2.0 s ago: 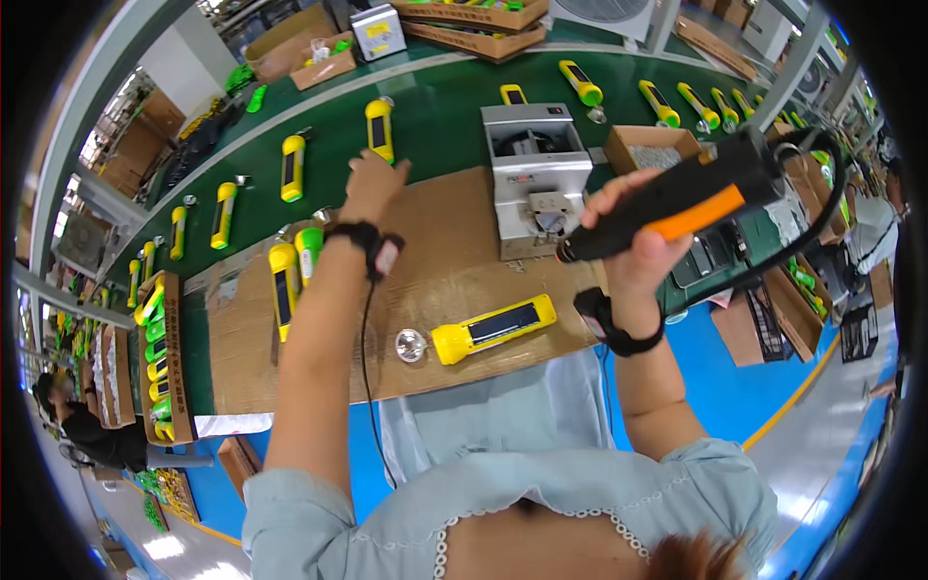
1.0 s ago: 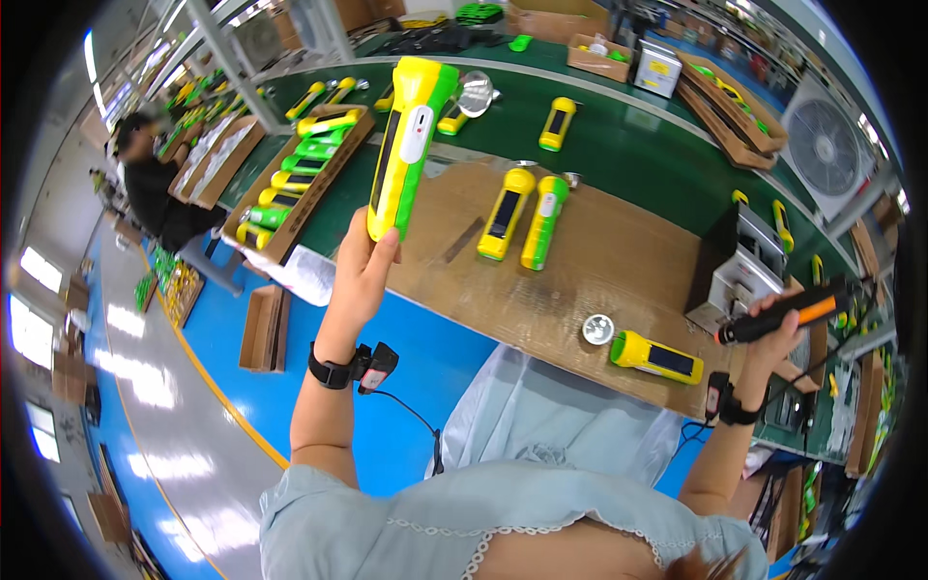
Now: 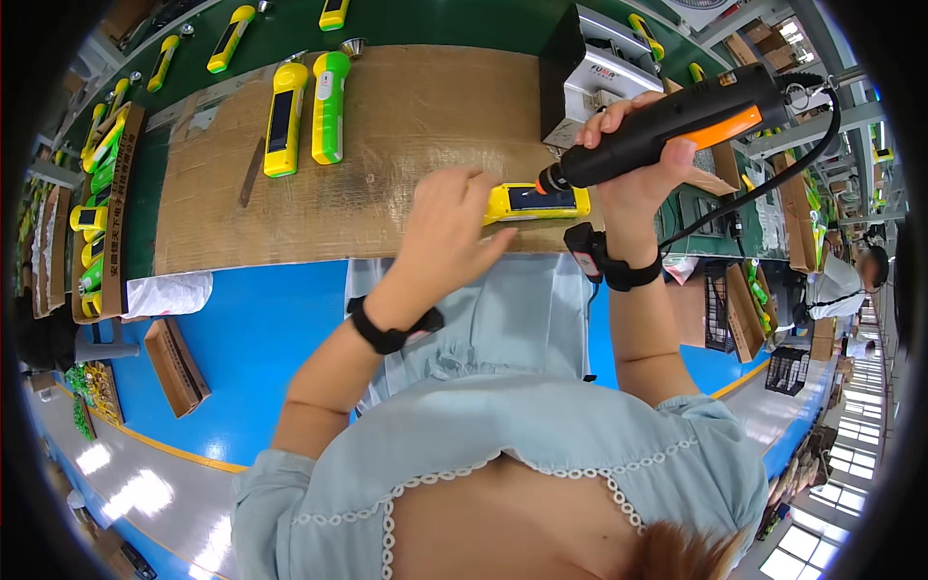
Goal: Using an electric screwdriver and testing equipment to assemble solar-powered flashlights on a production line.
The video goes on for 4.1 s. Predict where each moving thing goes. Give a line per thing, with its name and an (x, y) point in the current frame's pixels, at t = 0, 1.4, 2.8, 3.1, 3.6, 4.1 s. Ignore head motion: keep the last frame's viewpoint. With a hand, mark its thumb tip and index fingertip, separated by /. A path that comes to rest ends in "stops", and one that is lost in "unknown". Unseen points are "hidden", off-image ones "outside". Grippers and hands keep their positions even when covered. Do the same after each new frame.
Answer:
black and orange electric screwdriver: (664, 130) (782, 189) (715, 169) (703, 187) (693, 191) (701, 185)
yellow and green solar flashlight: (522, 202) (472, 115) (606, 7) stops
yellow and green solar flashlight: (329, 107) (329, 107) (518, 191) stops
left hand: (498, 226)/(488, 188) (473, 169)/(448, 132) (528, 178)/(516, 176) (528, 182)/(523, 177) (527, 184)/(523, 181) (535, 170)/(513, 182)
right hand: (694, 152)/(632, 101) (791, 244)/(738, 151) (718, 197)/(671, 133) (710, 216)/(671, 157) (694, 221)/(664, 163) (719, 226)/(677, 149)

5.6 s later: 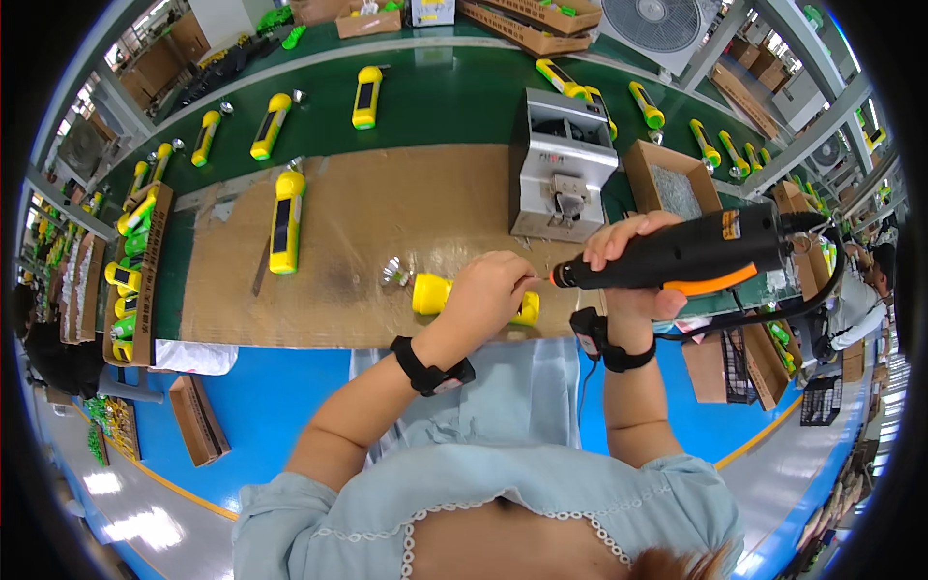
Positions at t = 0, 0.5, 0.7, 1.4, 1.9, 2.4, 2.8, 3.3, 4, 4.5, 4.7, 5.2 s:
black and orange electric screwdriver: (674, 251) (690, 151) (660, 133) (641, 227) (622, 244) (590, 236) (686, 168) (613, 151) (570, 187) (582, 188) (671, 154) (633, 142)
yellow and green solar flashlight: (476, 300) (485, 292) (485, 292) (457, 284) (460, 285) (462, 288) (464, 280) (466, 286) (463, 285) (462, 283) (462, 286) (454, 286)
left hand: (535, 281)/(530, 275) (540, 153)/(523, 131) (505, 300)/(507, 255) (519, 299)/(512, 267) (517, 297)/(513, 265) (521, 308)/(515, 269) (515, 296)/(511, 262) (514, 299)/(510, 268) (512, 299)/(506, 269) (509, 298)/(502, 268) (511, 300)/(507, 271) (432, 300)/(421, 261)
right hand: (687, 313)/(639, 223) (677, 155)/(664, 131) (643, 141)/(627, 118) (650, 260)/(617, 188) (622, 277)/(593, 215) (559, 269)/(550, 239) (675, 166)/(661, 142) (595, 124)/(597, 133) (546, 201)/(536, 189) (543, 210)/(552, 183) (632, 153)/(645, 138) (628, 122)/(607, 135)

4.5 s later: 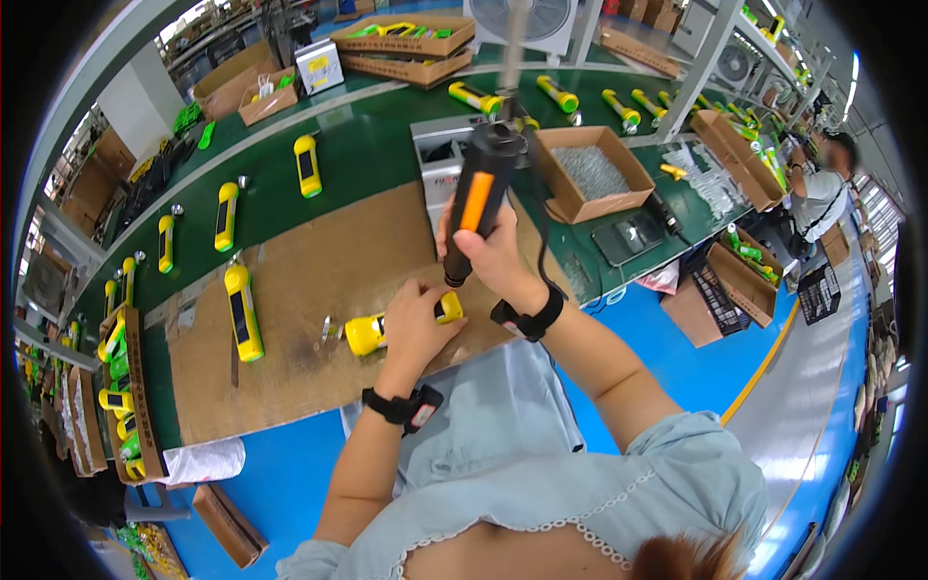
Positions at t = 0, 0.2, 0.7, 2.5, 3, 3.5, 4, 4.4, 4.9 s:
black and orange electric screwdriver: (477, 200) (546, 137) (511, 140) (438, 245) (431, 246) (415, 249) (522, 121) (491, 161) (424, 214)
yellow and green solar flashlight: (405, 322) (404, 324) (397, 325) (418, 324) (417, 324) (414, 322) (428, 318) (428, 320) (420, 323)
left hand: (459, 321)/(444, 296) (461, 323)/(448, 297) (388, 345)/(367, 313) (434, 333)/(414, 302) (432, 333)/(413, 305) (430, 331)/(411, 303) (416, 340)/(406, 307) stops
right hand: (446, 233)/(450, 206) (506, 152)/(519, 131) (497, 124)/(488, 142) (441, 270)/(415, 233) (426, 272)/(412, 241) (395, 287)/(397, 264) (492, 121)/(503, 119) (479, 151)/(466, 158) (407, 234)/(400, 223)

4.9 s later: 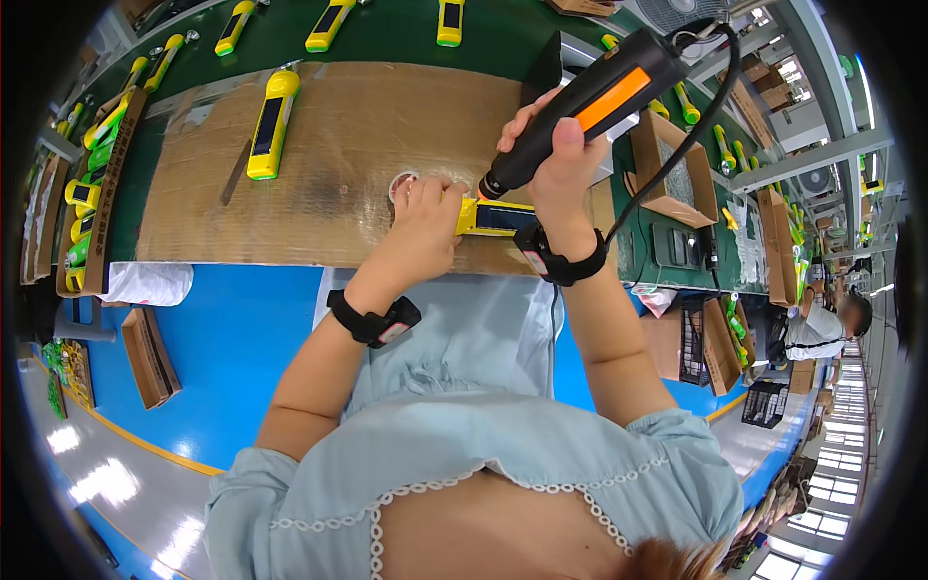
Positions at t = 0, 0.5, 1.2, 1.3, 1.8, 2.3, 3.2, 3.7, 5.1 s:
black and orange electric screwdriver: (583, 113) (539, 102) (692, 165) (679, 173) (681, 151) (696, 109) (661, 134) (662, 148) (689, 109)
yellow and green solar flashlight: (478, 216) (476, 212) (521, 37) (533, 41) stops
yellow and green solar flashlight: (451, 19) (451, 19) (451, 19) (447, 17) (363, 38) (373, 156) (449, 209) (453, 200) (453, 212)
yellow and green solar flashlight: (329, 22) (329, 22) (329, 22) (329, 22) (336, 25) (317, 118) stops
left hand: (451, 235)/(466, 189) (454, 230)/(459, 192) (503, 64)/(461, 53) (483, 24)/(442, 24) (363, 56)/(334, 50) (383, 204)/(368, 146) (501, 215)/(495, 175) (501, 209)/(494, 174) (505, 232)/(508, 195)
right hand: (566, 120)/(539, 106) (507, 122)/(499, 113) (673, 195)/(650, 147) (647, 191)/(637, 154) (670, 161)/(656, 136) (685, 98)/(673, 88) (680, 145)/(632, 115) (663, 170)/(622, 126) (682, 98)/(667, 92)

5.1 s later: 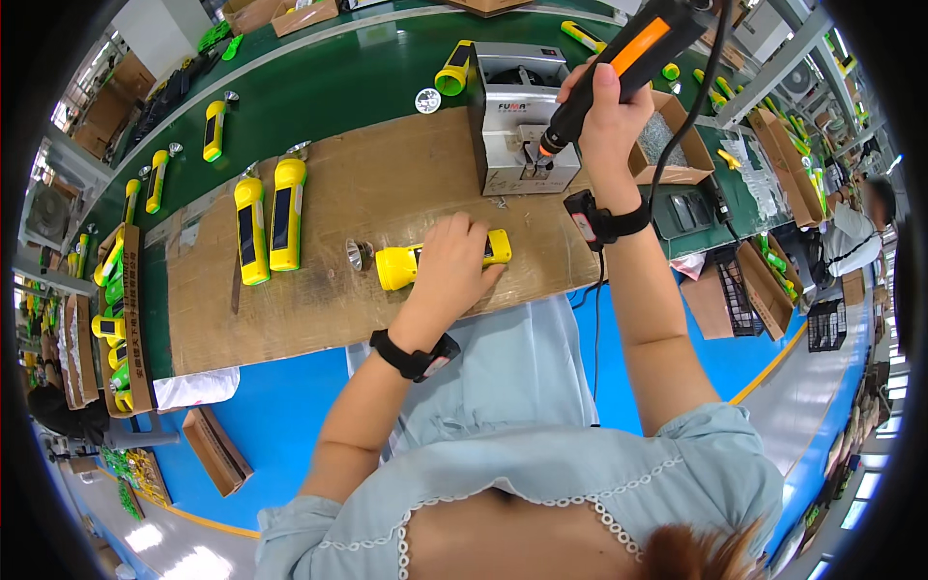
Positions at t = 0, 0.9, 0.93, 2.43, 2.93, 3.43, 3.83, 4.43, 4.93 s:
black and orange electric screwdriver: (621, 72) (569, 137) (568, 138) (617, 81) (586, 124) (532, 186) (514, 181) (506, 183) (653, 78)
yellow and green solar flashlight: (444, 258) (441, 262) (441, 261) (441, 266) (445, 265) (463, 266) (456, 265) (453, 266) (476, 257)
left hand: (495, 265)/(485, 228) (502, 261)/(490, 233) (502, 263)/(490, 234) (497, 278)/(495, 239) (441, 286)/(426, 248) (471, 276)/(459, 244) (470, 277)/(457, 242) (475, 281)/(459, 243) (454, 283)/(447, 244)
right hand: (605, 65)/(592, 63) (558, 150)/(531, 140) (551, 155)/(525, 145) (605, 52)/(604, 51) (567, 115)/(555, 96) (516, 207)/(513, 132) (489, 197)/(496, 143) (462, 216)/(476, 169) (638, 60)/(640, 47)

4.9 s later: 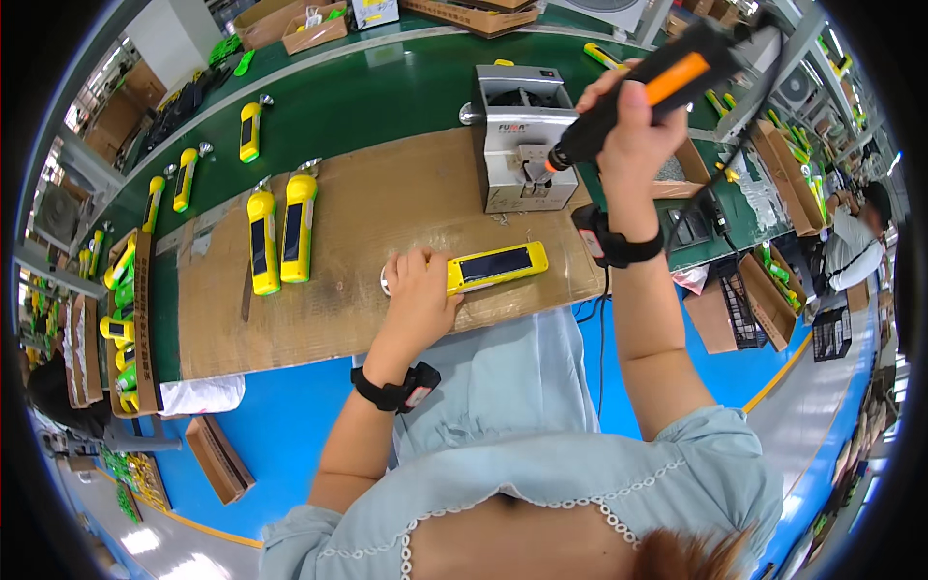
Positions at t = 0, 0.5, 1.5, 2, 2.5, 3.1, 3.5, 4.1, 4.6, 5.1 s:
black and orange electric screwdriver: (641, 96) (583, 111) (483, 163) (703, 177) (693, 202) (634, 181) (635, 228) (620, 267) (602, 279) (603, 278)
yellow and green solar flashlight: (478, 270) (481, 274) (464, 272) (429, 263) (431, 87) stops
yellow and green solar flashlight: (249, 130) (249, 130) (249, 130) (249, 130) (264, 110) (239, 5) (195, 54) (61, 264) (75, 318) (103, 292)
left hand: (458, 296)/(452, 259) (451, 300)/(452, 260) (454, 292)/(448, 252) (426, 294)/(402, 268) (287, 130)/(257, 129) (246, 78)/(220, 52) (187, 218)/(160, 135) (159, 380)/(134, 260) (213, 345)/(134, 276) (223, 330)/(124, 287)
right hand: (625, 80)/(629, 67) (552, 91)/(561, 86) (451, 170)/(450, 156) (743, 207)/(671, 124) (704, 236)/(684, 181) (630, 207)/(626, 167) (633, 258)/(622, 201) (628, 289)/(615, 226) (614, 296)/(603, 235) (604, 296)/(597, 242)

